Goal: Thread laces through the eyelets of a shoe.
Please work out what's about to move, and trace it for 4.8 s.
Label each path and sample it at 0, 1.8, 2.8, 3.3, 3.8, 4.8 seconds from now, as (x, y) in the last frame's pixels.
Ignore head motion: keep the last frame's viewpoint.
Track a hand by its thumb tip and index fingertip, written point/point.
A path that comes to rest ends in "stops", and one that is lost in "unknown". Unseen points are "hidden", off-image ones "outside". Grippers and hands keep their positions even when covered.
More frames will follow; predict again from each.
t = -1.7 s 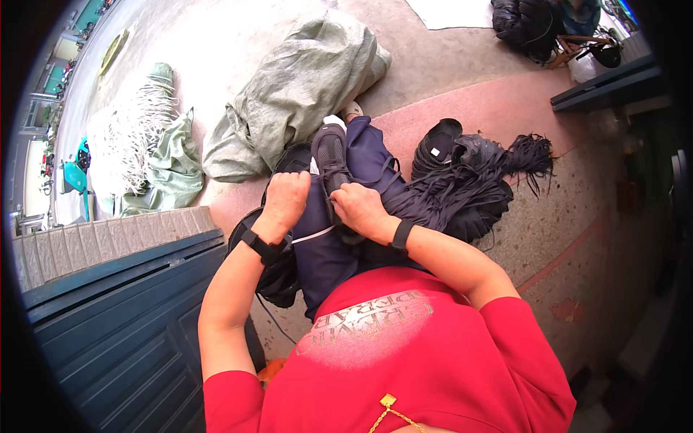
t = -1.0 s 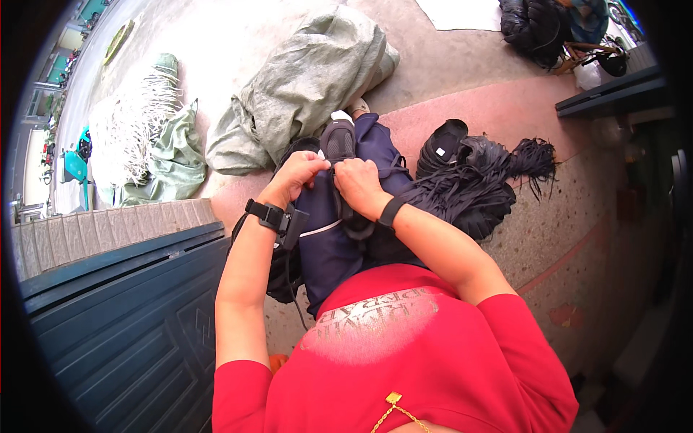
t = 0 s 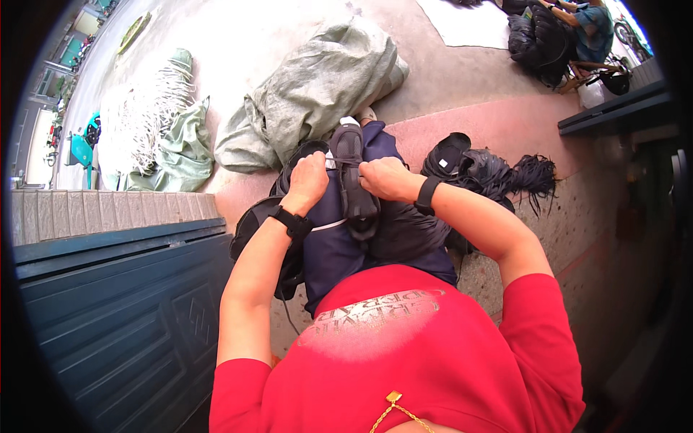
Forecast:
black shoelace: (346, 163) (367, 165) (348, 171) (346, 167) (347, 172) (355, 161)
left hand: (320, 162)/(320, 160) (137, 148)/(137, 159) (329, 184)/(329, 184) (328, 173)/(326, 174) (342, 187)/(330, 184) (347, 155)/(342, 154)
right hand: (365, 183)/(369, 182) (672, 176)/(671, 178) (373, 176)/(369, 175) (368, 169)/(374, 168) (358, 184)/(370, 179) (367, 176)/(366, 170)

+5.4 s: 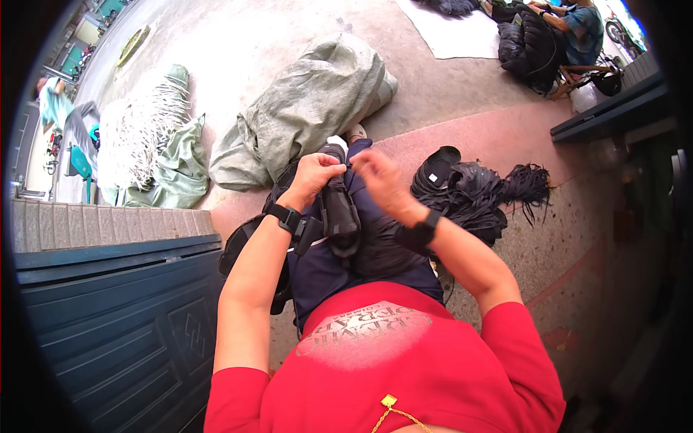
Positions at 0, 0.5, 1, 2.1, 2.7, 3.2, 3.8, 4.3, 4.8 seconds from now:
black shoe with white sole: (338, 199) (340, 196) (334, 190) (336, 201) (335, 205) (327, 186) (327, 186) (336, 189) (338, 196)
black shoelace: (344, 173) (431, 179) (328, 180) (413, 153) (412, 185) (442, 195) (331, 194) (335, 191) (336, 192)
left hand: (346, 167)/(342, 163) (320, 177)/(320, 166) (312, 184)/(313, 179) (305, 187)/(306, 188) (338, 181)/(336, 181) (382, 210)/(389, 192) (108, 197)/(110, 204) (316, 190)/(318, 199) (316, 209)/(316, 206)
right hand: (363, 161)/(363, 161) (634, 108)/(629, 106) (336, 195)/(335, 194) (631, 83)/(632, 115) unknown

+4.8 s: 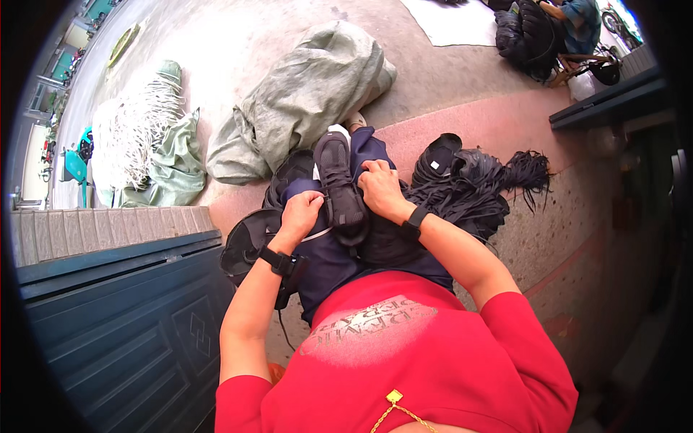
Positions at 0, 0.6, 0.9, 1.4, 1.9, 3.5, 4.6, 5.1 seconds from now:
black shoelace: (339, 181) (339, 180) (340, 182) (353, 179) (344, 173) (397, 176) (315, 182) (381, 168)
left hand: (319, 199)/(319, 196) (325, 190)/(320, 188) (333, 200)/(322, 192) (348, 158)/(345, 150) (349, 154)/(348, 141) (327, 162)/(325, 161) (302, 184)/(300, 182) (317, 182)/(317, 180)
right hand: (366, 188)/(362, 184) (362, 179)/(366, 179) (359, 192)/(370, 188) (362, 188)/(365, 185) (360, 194)/(358, 187) (658, 111)/(659, 116) (332, 197)/(335, 197) unknown

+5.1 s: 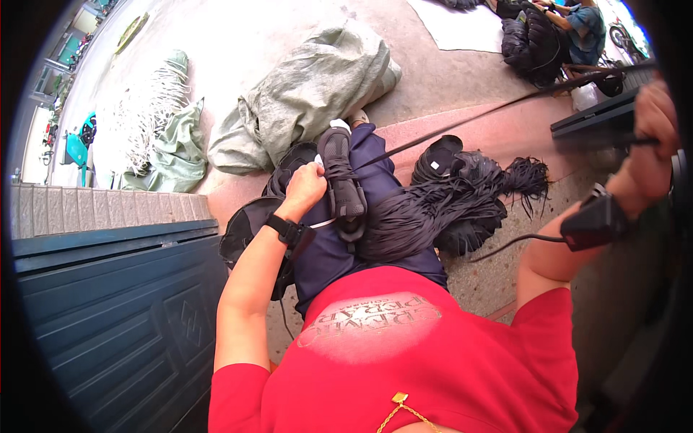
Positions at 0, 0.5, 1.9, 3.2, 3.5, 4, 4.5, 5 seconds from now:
black shoelace: (384, 156) (391, 163) (351, 179) (337, 176) (342, 173) (342, 170) (343, 173) (346, 174)
left hand: (319, 174)/(319, 172) (343, 174)/(342, 179) (334, 180)/(336, 183) (333, 186)/(333, 184) (335, 185)/(329, 178) (328, 170)/(331, 181) (331, 183)/(330, 188) (340, 181)/(335, 182)

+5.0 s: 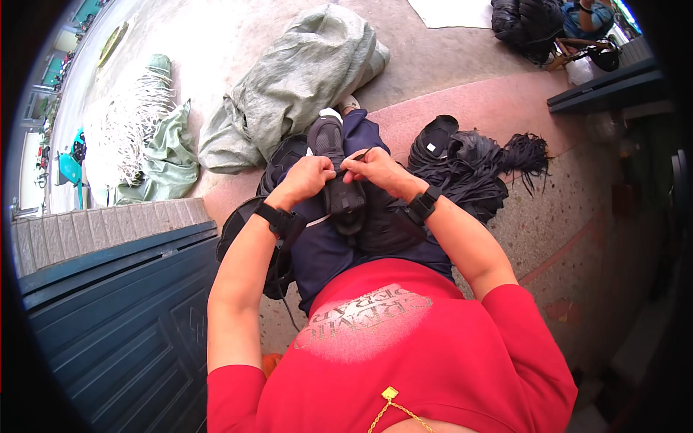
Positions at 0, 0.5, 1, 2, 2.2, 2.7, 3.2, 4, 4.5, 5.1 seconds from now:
black shoelace: (339, 167) (339, 166) (331, 160) (335, 171) (339, 175) (337, 177) (317, 168) (343, 163) stops
left hand: (333, 174)/(328, 175) (326, 174)/(328, 169) (337, 172)/(335, 168) (216, 160)/(220, 153) (120, 210)/(120, 201) (269, 172)/(274, 174) (311, 172)/(315, 175) (337, 172)/(337, 168) (330, 170)/(332, 160) (335, 173)/(335, 168)
right hand: (346, 165)/(342, 171) (349, 160)/(344, 166) (324, 145)/(326, 146) (446, 157)/(445, 152) (556, 170)/(558, 169) (370, 155)/(370, 151) (339, 173)/(333, 168) (356, 166)/(353, 153) (355, 150)/(353, 145) (337, 169)/(335, 163)

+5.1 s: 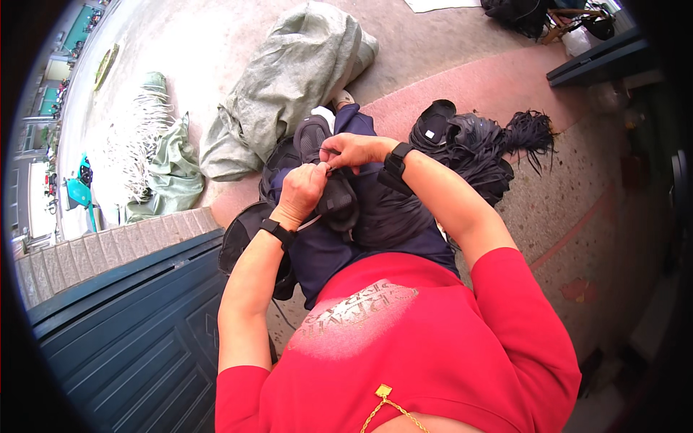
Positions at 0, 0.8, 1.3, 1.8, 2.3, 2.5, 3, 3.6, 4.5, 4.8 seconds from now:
left hand: (325, 174)/(324, 169) (103, 182)/(109, 173) (212, 186)/(216, 184) (324, 180)/(318, 171) (320, 182)/(316, 177) (320, 183)/(319, 177) (317, 182)/(314, 186) (298, 169)/(295, 175) (297, 192)/(298, 190) (306, 187)/(304, 186)
right hand: (327, 169)/(325, 163) (338, 163)/(334, 152) (350, 167)/(357, 168) (353, 163)/(357, 161) (338, 177)/(344, 173) (336, 172)/(345, 170) (328, 174)/(343, 169) (363, 155)/(381, 160) (351, 167)/(354, 171) (355, 168)/(359, 172)

